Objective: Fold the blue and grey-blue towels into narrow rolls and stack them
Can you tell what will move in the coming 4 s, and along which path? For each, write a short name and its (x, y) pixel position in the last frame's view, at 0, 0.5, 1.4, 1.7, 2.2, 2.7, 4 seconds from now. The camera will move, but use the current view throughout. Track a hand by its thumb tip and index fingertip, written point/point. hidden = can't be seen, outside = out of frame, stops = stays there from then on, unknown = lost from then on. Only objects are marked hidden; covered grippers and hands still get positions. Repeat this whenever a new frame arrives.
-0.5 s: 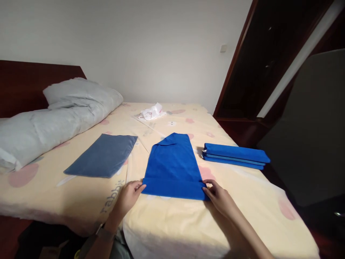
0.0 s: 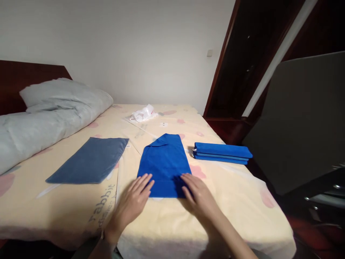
bright blue towel: (164, 168) (165, 167) (165, 163) (164, 159) (164, 159) (166, 171) (165, 161)
left hand: (149, 192)/(156, 180) (149, 197)/(157, 186) (137, 182)/(139, 180) (138, 182)/(138, 173) (139, 172)/(137, 165) (131, 187)/(134, 185) (136, 174)/(136, 169)
right hand: (184, 189)/(180, 177) (181, 197)/(174, 184) (196, 190)/(189, 181) (194, 172)/(191, 178) (192, 173)/(192, 165) (196, 185)/(196, 180) (194, 173)/(190, 169)

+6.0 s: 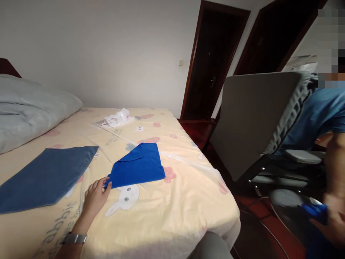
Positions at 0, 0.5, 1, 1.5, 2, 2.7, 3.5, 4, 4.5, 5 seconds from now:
bright blue towel: (137, 167) (138, 166) (138, 168) (136, 167) (138, 179) (139, 178) (138, 176) (137, 182) (136, 173) (136, 175)
left hand: (109, 182)/(108, 178) (109, 184)/(109, 179) (110, 185)/(111, 178) (111, 189)/(120, 177) (107, 208)/(119, 192) (127, 195)/(133, 184) (119, 204)/(125, 187) (104, 219)/(119, 201) (106, 187)/(105, 180) (105, 190)/(106, 183)

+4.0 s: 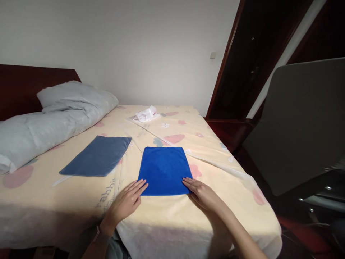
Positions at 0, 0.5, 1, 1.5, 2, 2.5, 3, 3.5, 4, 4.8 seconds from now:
bright blue towel: (164, 170) (163, 163) (163, 164) (160, 168) (161, 169) (161, 168) (161, 161) (163, 160) (162, 166) (163, 154)
left hand: (139, 194)/(150, 183) (140, 170)/(138, 165) (139, 172)/(139, 167) (153, 187)/(159, 176) (149, 188)/(154, 175) (146, 187)/(152, 175) (139, 166)/(140, 166) (141, 164)/(141, 160) (139, 172)/(142, 167) (147, 153)/(144, 157)
right hand: (191, 191)/(181, 181) (188, 170)/(188, 163) (190, 170)/(188, 164) (173, 186)/(170, 171) (175, 187)/(171, 175) (181, 187)/(176, 173) (187, 166)/(184, 167) (186, 165)/(184, 162) (189, 176)/(182, 166) (183, 153)/(184, 155)

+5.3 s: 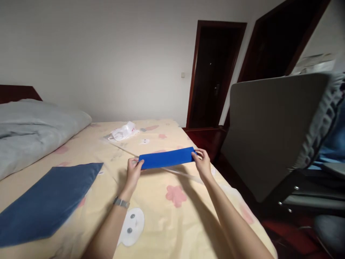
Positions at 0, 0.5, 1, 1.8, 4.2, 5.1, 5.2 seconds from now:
bright blue towel: (167, 158) (186, 160) (187, 164) stops
grey-blue towel: (47, 199) (47, 199) (55, 200) outside hidden (140, 173) (141, 185)
left hand: (143, 160)/(137, 160) (162, 167)/(160, 163) (42, 238)/(46, 225) unknown
right hand: (192, 153)/(194, 151) (211, 158)/(208, 157) (176, 187)/(175, 187) (140, 224)/(139, 218) unknown

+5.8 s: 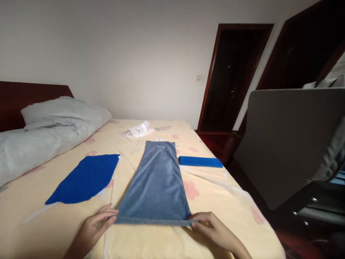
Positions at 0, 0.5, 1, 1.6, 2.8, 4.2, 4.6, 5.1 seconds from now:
grey-blue towel: (157, 183) (160, 189) (159, 189) (161, 191) (160, 194) (160, 183) (161, 182) (161, 186)
left hand: (116, 221)/(118, 220) (125, 220)/(126, 223) (128, 215)/(125, 225) (131, 227)/(129, 232) (126, 222)/(123, 221) (125, 219)/(127, 218) (129, 210)/(128, 210) (127, 214)/(124, 217)
right hand: (192, 225)/(191, 235) (195, 221)/(204, 234) (191, 209)/(195, 220) (194, 214)/(202, 225) (194, 220)/(200, 224) (194, 213)/(188, 211) (189, 209)/(190, 193) (194, 210)/(195, 196)

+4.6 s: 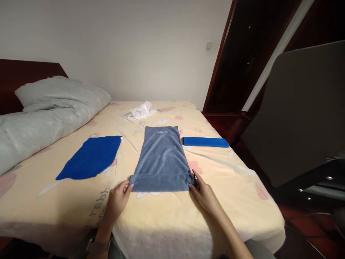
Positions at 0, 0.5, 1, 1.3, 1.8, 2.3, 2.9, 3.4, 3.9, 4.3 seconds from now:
grey-blue towel: (162, 160) (163, 164) (162, 163) (161, 162) (161, 162) (162, 153) (161, 153) (160, 159) (161, 164) (161, 168)
left hand: (132, 184)/(131, 185) (131, 188)/(128, 190) (131, 187)/(130, 184) (150, 199)/(156, 184) (132, 193)/(142, 181) (134, 170)/(132, 170) (135, 169)/(134, 175) (132, 176)/(128, 183) (135, 178)/(130, 182) (130, 181)/(126, 185)
right hand: (190, 184)/(193, 169) (195, 184)/(197, 172) (196, 183)/(194, 177) (180, 197)/(175, 180) (192, 188)/(181, 178) (192, 166)/(193, 162) (187, 166)/(185, 165) (191, 170)/(192, 176) (189, 175)/(194, 182) (196, 174)/(197, 176)

